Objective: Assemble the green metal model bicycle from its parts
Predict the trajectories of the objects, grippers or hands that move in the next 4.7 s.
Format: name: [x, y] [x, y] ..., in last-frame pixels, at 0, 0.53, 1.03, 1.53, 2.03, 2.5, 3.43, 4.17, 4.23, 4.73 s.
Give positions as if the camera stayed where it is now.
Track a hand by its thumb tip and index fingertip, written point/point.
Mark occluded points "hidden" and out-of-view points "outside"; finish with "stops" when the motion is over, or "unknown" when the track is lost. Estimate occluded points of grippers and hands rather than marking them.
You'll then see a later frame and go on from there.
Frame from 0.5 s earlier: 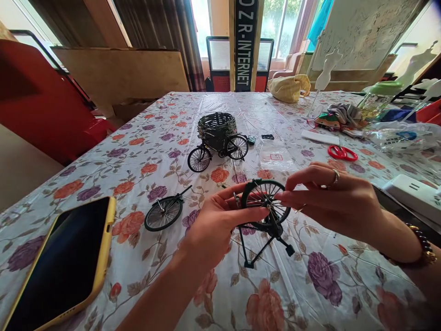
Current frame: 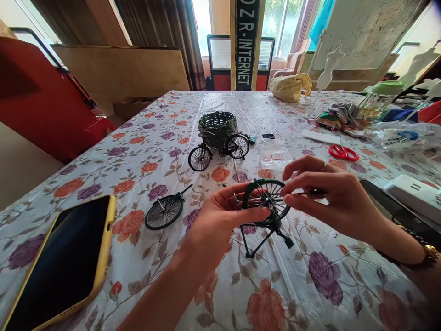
green model bicycle frame with rear wheel: [269, 220] [270, 214] [269, 221] [267, 224] [263, 229] [258, 231] [257, 234] stops
small thin screwdriver: [309, 193] [310, 201] [303, 197] [293, 195] [292, 194] [285, 196] stops
left hand: [269, 211]/[261, 185] [275, 215]/[266, 188] [276, 211]/[269, 189] [272, 213]/[269, 192] [275, 203]/[267, 184] [269, 196]/[262, 185] [263, 189]/[258, 185] stops
right hand: [288, 205]/[284, 199] [288, 213]/[279, 201] [283, 208]/[281, 208] [278, 210]/[283, 209] [277, 213]/[278, 211] [273, 215]/[273, 213] stops

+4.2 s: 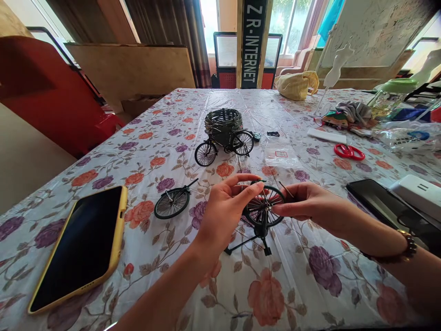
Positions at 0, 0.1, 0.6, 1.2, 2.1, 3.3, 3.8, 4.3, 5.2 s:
green model bicycle frame with rear wheel: [259, 225] [259, 225] [259, 225] [259, 226] [257, 224] [219, 193] [228, 202] [246, 220] [244, 221]
small thin screwdriver: [287, 190] [287, 190] [285, 191] [284, 191] hidden hidden hidden [266, 178] [267, 180]
left hand: [264, 183]/[261, 179] [264, 183]/[261, 179] [265, 182]/[261, 179] [263, 183]/[260, 180] [259, 181]/[256, 177] [205, 158]/[202, 158] [219, 162]/[217, 159] [244, 177]/[241, 175] [243, 179]/[241, 179]
right hand: [274, 211]/[276, 210] [274, 211]/[276, 210] [273, 210]/[274, 209] [273, 211]/[272, 209] [278, 191]/[277, 202] [231, 208]/[228, 210] [250, 202]/[249, 207] [255, 190]/[264, 197] [248, 197]/[251, 196]

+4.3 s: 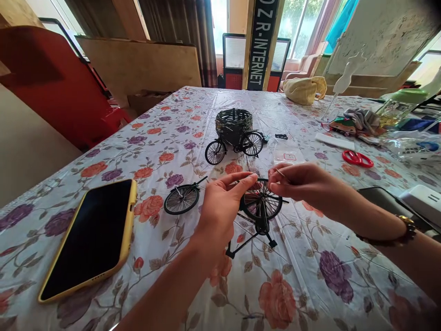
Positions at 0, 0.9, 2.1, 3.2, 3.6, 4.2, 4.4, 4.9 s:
small thin screwdriver: [284, 178] [281, 181] [281, 186] [283, 191] [282, 189] [278, 187] stops
left hand: [260, 176]/[255, 174] [257, 179]/[254, 178] [258, 177]/[255, 174] [254, 175]/[252, 171] [255, 177]/[253, 173] [255, 177]/[254, 175] [259, 180]/[254, 176] [265, 183]/[259, 174]
right hand: [272, 189]/[280, 197] [262, 196]/[263, 195] [261, 195]/[264, 187] [270, 190]/[266, 188] [266, 191]/[266, 190] [262, 190]/[263, 195] [262, 190]/[262, 196] [267, 189]/[268, 192]

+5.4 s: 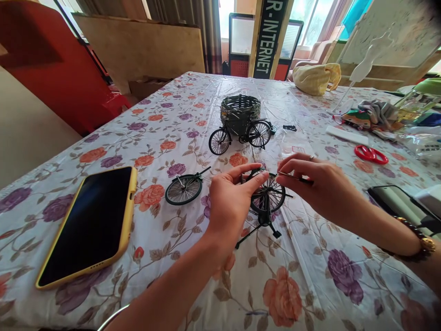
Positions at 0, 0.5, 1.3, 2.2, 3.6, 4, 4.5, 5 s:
small thin screwdriver: [297, 178] [295, 180] [291, 175] [279, 165] [274, 177] [274, 185] [279, 183] [285, 171]
left hand: [271, 172]/[263, 165] [266, 174]/[260, 167] [274, 181]/[265, 172] [263, 172]/[263, 183] stops
right hand: [279, 180]/[283, 184] [277, 183]/[280, 187] [279, 177]/[279, 183] [266, 172]/[272, 176] [269, 181]/[268, 180] [274, 180]/[269, 180] [277, 180]/[268, 178] [269, 175]/[266, 178]

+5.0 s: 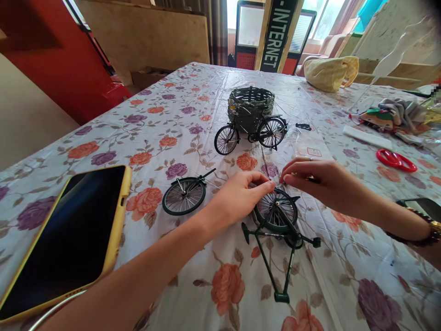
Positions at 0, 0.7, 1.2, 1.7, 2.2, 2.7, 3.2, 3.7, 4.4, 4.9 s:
green model bicycle frame with rear wheel: [280, 231] [284, 227] [300, 223] [310, 222] [309, 227] [310, 229] [311, 228] [311, 228] [306, 224] [305, 222]
small thin screwdriver: [307, 179] [304, 186] [312, 184] [322, 182] [317, 184] [317, 185] [319, 184] [319, 185] [306, 186] [297, 186]
left hand: [279, 183]/[276, 194] [279, 181]/[277, 190] [286, 184]/[285, 193] [294, 192]/[293, 202] [289, 195]/[290, 204] [289, 195]/[290, 203] [288, 194]/[292, 204] [290, 194]/[292, 204] [286, 193]/[285, 201] [284, 195]/[283, 201]
right hand: [288, 184]/[282, 186] [299, 199]/[284, 188] [299, 192]/[284, 187] [307, 193]/[290, 184] [302, 193]/[291, 193] [302, 193]/[293, 196] [303, 193]/[294, 196] [304, 193]/[292, 195] [315, 174]/[306, 183] [323, 186]/[301, 190]

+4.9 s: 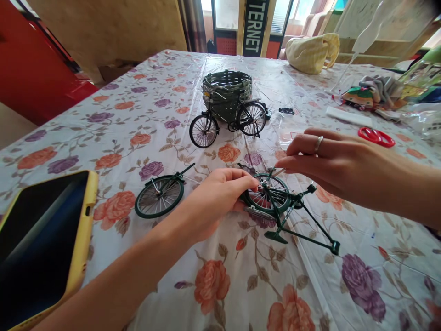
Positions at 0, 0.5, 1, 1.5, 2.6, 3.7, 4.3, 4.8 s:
small thin screwdriver: [277, 173] [267, 179] [267, 180] [264, 183] [263, 185] hidden hidden hidden
left hand: [264, 183]/[263, 190] [264, 184]/[263, 192] [264, 184]/[262, 192] [263, 185]/[264, 192] [264, 188]/[263, 195] [262, 190]/[265, 195] [258, 190]/[261, 200] [261, 192]/[261, 198]
right hand: [301, 169]/[282, 177] [292, 172]/[282, 184] [292, 172]/[285, 186] [294, 178]/[276, 184] [286, 173]/[274, 187] [288, 178]/[283, 185] [271, 179]/[279, 183] [277, 179]/[280, 185]

